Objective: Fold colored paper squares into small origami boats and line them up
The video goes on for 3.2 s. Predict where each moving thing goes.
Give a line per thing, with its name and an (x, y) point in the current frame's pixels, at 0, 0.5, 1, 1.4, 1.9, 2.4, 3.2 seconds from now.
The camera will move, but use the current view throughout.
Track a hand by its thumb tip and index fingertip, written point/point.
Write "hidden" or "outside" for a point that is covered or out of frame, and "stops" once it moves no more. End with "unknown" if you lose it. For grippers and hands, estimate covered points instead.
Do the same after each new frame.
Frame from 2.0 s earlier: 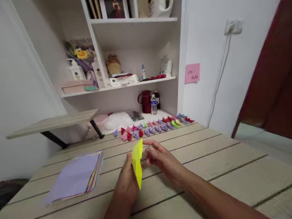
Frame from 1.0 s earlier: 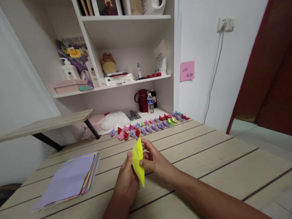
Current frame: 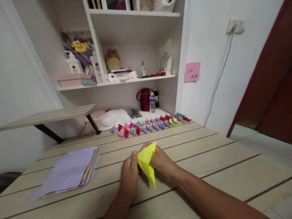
yellow origami paper: (147, 162) (150, 174) (156, 216) (161, 216) outside outside outside
left hand: (140, 151)/(144, 166) (130, 166)/(127, 159) outside/(132, 201) outside/(152, 206) outside/(157, 214) outside outside
right hand: (137, 159)/(143, 155) (148, 169)/(145, 162) (170, 213)/(159, 203) (174, 216)/(151, 187) outside/(159, 197) outside/(166, 216) outside

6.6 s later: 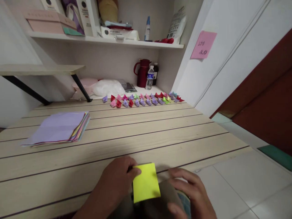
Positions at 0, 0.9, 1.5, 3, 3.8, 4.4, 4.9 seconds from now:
yellow origami paper: (146, 182) (146, 172) (143, 165) (144, 166) (146, 152) (123, 114) (123, 115)
left hand: (137, 172)/(136, 178) (137, 183)/(139, 172) (131, 171)/(132, 165) unknown

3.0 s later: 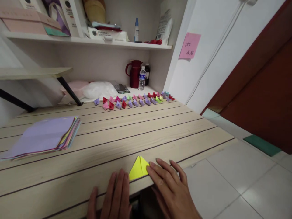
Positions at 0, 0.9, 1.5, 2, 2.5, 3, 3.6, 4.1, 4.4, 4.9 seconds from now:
yellow origami paper: (140, 168) (139, 154) (115, 116) (116, 117) (115, 118) (115, 121) (116, 126) (118, 126) (121, 128) (124, 122)
right hand: (160, 182)/(148, 169) (146, 151)/(149, 157) (120, 115)/(123, 118) (119, 115)/(123, 120) (118, 116)/(123, 121) (118, 118)/(122, 126) (118, 119)/(116, 114) (117, 120)/(115, 118) (116, 127)/(123, 122) (121, 122)/(127, 120)

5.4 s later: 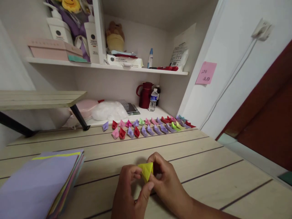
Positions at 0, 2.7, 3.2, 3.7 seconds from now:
yellow origami paper: (146, 170) outside outside outside
right hand: (149, 175)/(151, 172) outside outside outside

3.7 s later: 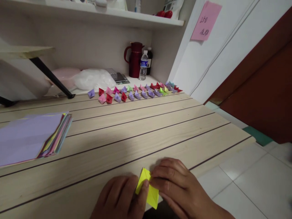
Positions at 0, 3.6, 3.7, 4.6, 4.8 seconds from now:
yellow origami paper: (149, 188) (154, 201) (153, 199) (151, 193) (152, 195)
right hand: (159, 192)/(151, 186) (162, 215)/(164, 210) (173, 210)/(166, 200) (161, 203)/(149, 190) (163, 207)/(150, 192)

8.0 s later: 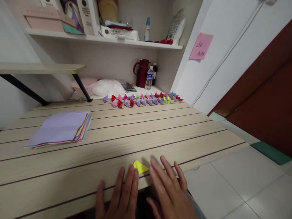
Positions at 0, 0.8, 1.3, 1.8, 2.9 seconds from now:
yellow origami paper: (141, 167) (136, 169) (141, 181) (154, 135) (131, 113)
left hand: (126, 199)/(137, 174) (125, 200)/(132, 175) (120, 205)/(130, 183) (128, 149)/(120, 136) (130, 113)/(130, 119)
right hand: (156, 188)/(146, 169) (148, 183)/(138, 169) (154, 187)/(147, 191) (155, 142)/(160, 144) (135, 112)/(137, 119)

